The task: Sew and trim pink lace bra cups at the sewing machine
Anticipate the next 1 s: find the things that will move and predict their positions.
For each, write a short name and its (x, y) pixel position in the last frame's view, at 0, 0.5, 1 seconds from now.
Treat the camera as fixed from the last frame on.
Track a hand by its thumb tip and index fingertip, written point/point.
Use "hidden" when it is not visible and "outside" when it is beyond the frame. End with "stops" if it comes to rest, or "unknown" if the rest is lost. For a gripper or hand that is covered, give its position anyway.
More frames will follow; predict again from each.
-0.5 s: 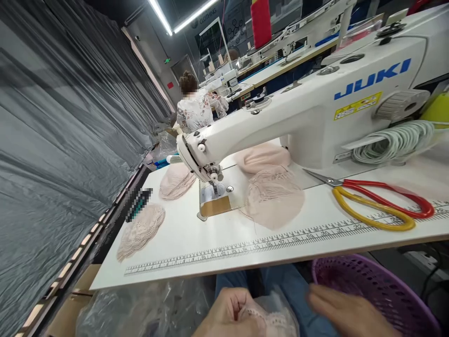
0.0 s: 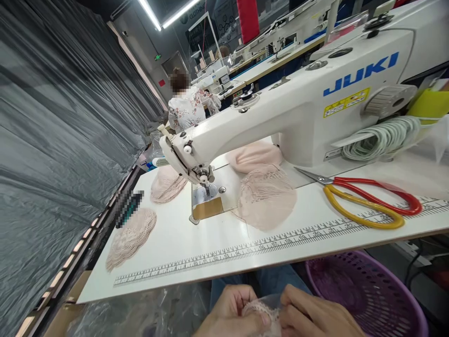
bunch of pink lace and sheer mesh pieces: (267, 315) (267, 336) outside
left hand: (271, 320)/(253, 316) (267, 329)/(247, 333) outside

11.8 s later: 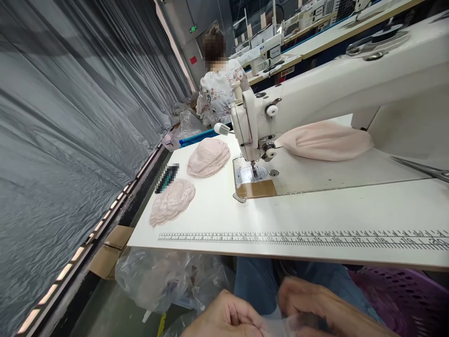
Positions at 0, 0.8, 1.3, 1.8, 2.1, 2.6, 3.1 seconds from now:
bunch of pink lace and sheer mesh pieces: (279, 326) (267, 333) (269, 336) outside outside outside outside
right hand: outside/(282, 320) outside outside outside outside outside outside

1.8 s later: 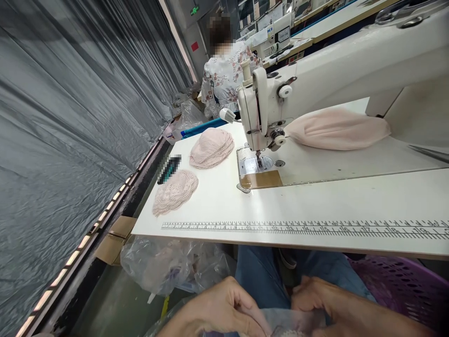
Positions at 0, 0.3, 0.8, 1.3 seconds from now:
bunch of pink lace and sheer mesh pieces: (284, 325) (281, 325) (280, 330) (275, 321)
left hand: outside/(275, 335) outside outside outside/(265, 331)

